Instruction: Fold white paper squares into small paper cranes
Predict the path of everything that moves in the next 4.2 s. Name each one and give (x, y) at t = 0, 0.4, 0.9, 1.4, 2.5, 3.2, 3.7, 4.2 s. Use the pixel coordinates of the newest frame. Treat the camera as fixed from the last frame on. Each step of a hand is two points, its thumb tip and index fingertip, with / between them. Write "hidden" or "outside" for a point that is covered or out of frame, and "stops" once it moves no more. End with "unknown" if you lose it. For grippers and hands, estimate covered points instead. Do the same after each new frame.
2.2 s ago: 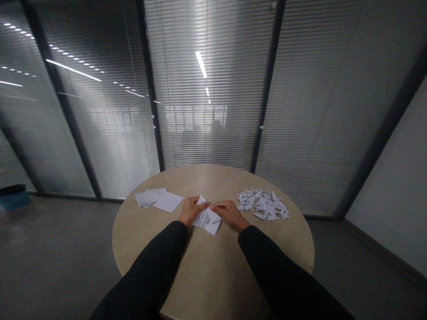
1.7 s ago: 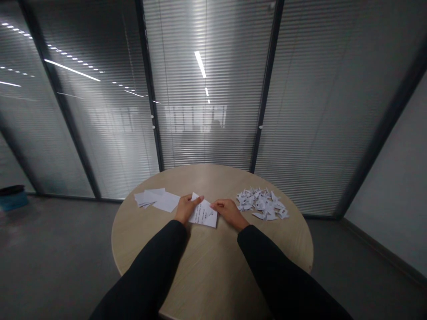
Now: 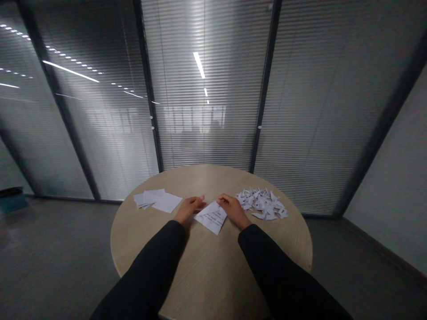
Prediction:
white paper square with printed text: (212, 217) (211, 218) (204, 204) (205, 204) (209, 202) stops
left hand: (205, 197)/(206, 203) (214, 214)/(214, 217) (205, 201)/(207, 203) (207, 203)/(208, 207) (213, 210)/(214, 206) (216, 215)/(215, 213) (213, 208)/(213, 209) (211, 206)/(213, 210)
right hand: (218, 200)/(217, 204) (215, 201)/(212, 197) (213, 212)/(208, 207) (211, 212)/(209, 209) (213, 205)/(217, 206) (212, 205)/(218, 188) (212, 206)/(214, 192) (212, 206)/(214, 193)

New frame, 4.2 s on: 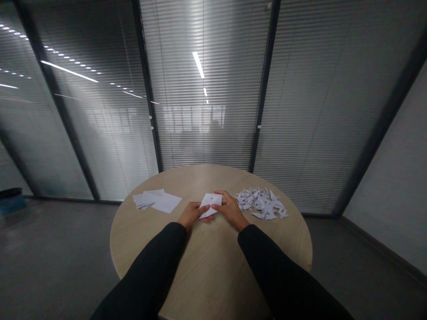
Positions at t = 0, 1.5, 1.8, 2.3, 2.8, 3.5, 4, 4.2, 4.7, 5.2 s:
white paper square with printed text: (210, 204) (210, 203) (210, 203) (212, 205) (217, 196) (220, 194) (220, 194) (224, 192) (216, 197) (219, 194)
left hand: (211, 206)/(213, 210) (211, 205)/(213, 208) (211, 205)/(212, 209) (214, 208)/(214, 212) (211, 206)/(207, 194) (208, 203)/(206, 202) (207, 203)/(204, 201) (202, 198)/(201, 196) (213, 207)/(212, 205) (211, 204)/(210, 197)
right hand: (212, 206)/(214, 193) (213, 206)/(215, 193) (212, 206)/(215, 195) (214, 206)/(214, 196) (221, 196)/(224, 188) (223, 194)/(227, 186) (224, 194)/(228, 186) (227, 192)/(232, 185) (219, 197)/(223, 186) (223, 194)/(227, 185)

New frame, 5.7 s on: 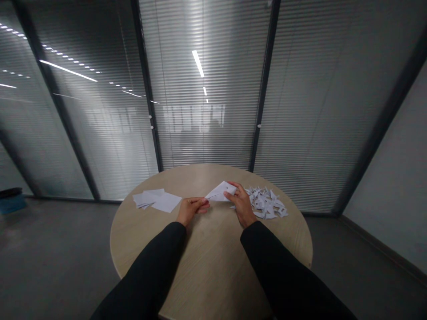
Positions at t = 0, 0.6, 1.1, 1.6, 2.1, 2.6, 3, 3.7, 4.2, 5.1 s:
white paper square with printed text: (221, 192) (222, 192) (218, 195) (218, 195) (220, 197) (220, 198) (216, 201) (215, 203) (206, 193) (206, 193)
left hand: (208, 199)/(208, 200) (209, 198)/(209, 202) (217, 207)/(215, 203) (216, 205)/(215, 205) (213, 206)/(214, 212) (215, 211)/(215, 216) (217, 213)/(216, 216) (220, 216)/(217, 216) (214, 203)/(211, 205) (213, 202)/(212, 204)
right hand: (225, 192)/(228, 183) (226, 191)/(230, 183) (222, 195)/(225, 185) (222, 194)/(226, 185) (222, 196)/(226, 185) (223, 198)/(225, 185) (219, 202)/(219, 189) (217, 205)/(216, 191) (213, 202)/(220, 184) (214, 198)/(219, 186)

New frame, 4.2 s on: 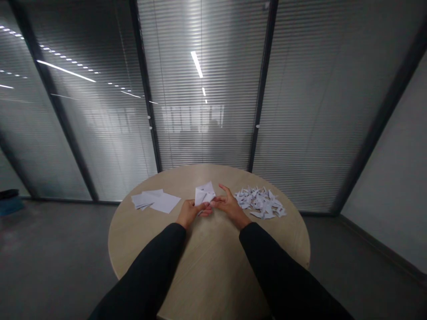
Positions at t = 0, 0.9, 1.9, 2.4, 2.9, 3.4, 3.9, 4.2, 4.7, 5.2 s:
white paper square with printed text: (204, 194) (205, 193) (208, 193) (209, 192) (210, 191) (207, 191) (218, 187) (218, 187) (208, 193) (211, 195)
right hand: (212, 203)/(219, 185) (213, 199)/(217, 186) (217, 194)/(223, 187) (213, 199)/(217, 189) (215, 197)/(219, 189) (227, 188)/(232, 184) (219, 192)/(225, 190) (220, 191)/(226, 189) (215, 195)/(215, 200) (220, 193)/(218, 201)

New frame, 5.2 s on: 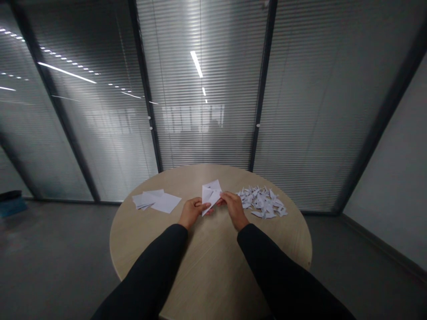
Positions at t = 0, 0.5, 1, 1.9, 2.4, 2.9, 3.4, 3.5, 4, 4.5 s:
white paper square with printed text: (211, 195) (205, 198) (207, 197) (211, 199) (206, 195) (212, 200) (209, 218) (207, 214) (207, 210) (203, 209)
left hand: (213, 204)/(209, 204) (207, 201)/(196, 186) (202, 201)/(196, 186) (208, 205)/(204, 188) (203, 200)/(198, 189) (210, 210)/(205, 200) (211, 206)/(210, 209) (208, 202)/(208, 206) (205, 199)/(206, 202) (197, 194)/(202, 199)
right hand: (220, 193)/(218, 200) (214, 197)/(213, 206) (218, 194)/(215, 196) (212, 200)/(218, 196) (213, 202)/(218, 190) (221, 192)/(220, 195) (212, 204)/(208, 198) (212, 205)/(211, 193) (213, 202)/(214, 193) (213, 202)/(207, 202)

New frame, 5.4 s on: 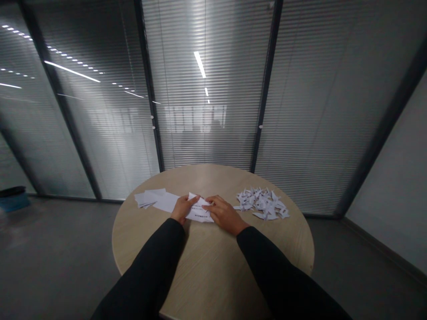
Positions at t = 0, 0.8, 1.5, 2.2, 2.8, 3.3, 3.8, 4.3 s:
white paper square with printed text: (199, 210) (204, 214) (204, 214) (205, 218) stops
left hand: (202, 197)/(201, 199) (206, 197)/(206, 200) (201, 193)/(204, 197) (208, 200)/(206, 204) (200, 193)/(203, 203) (196, 190)/(205, 203) unknown
right hand: (210, 211)/(201, 209) (206, 209)/(209, 214) (206, 210)/(209, 215) (206, 212)/(208, 217) stops

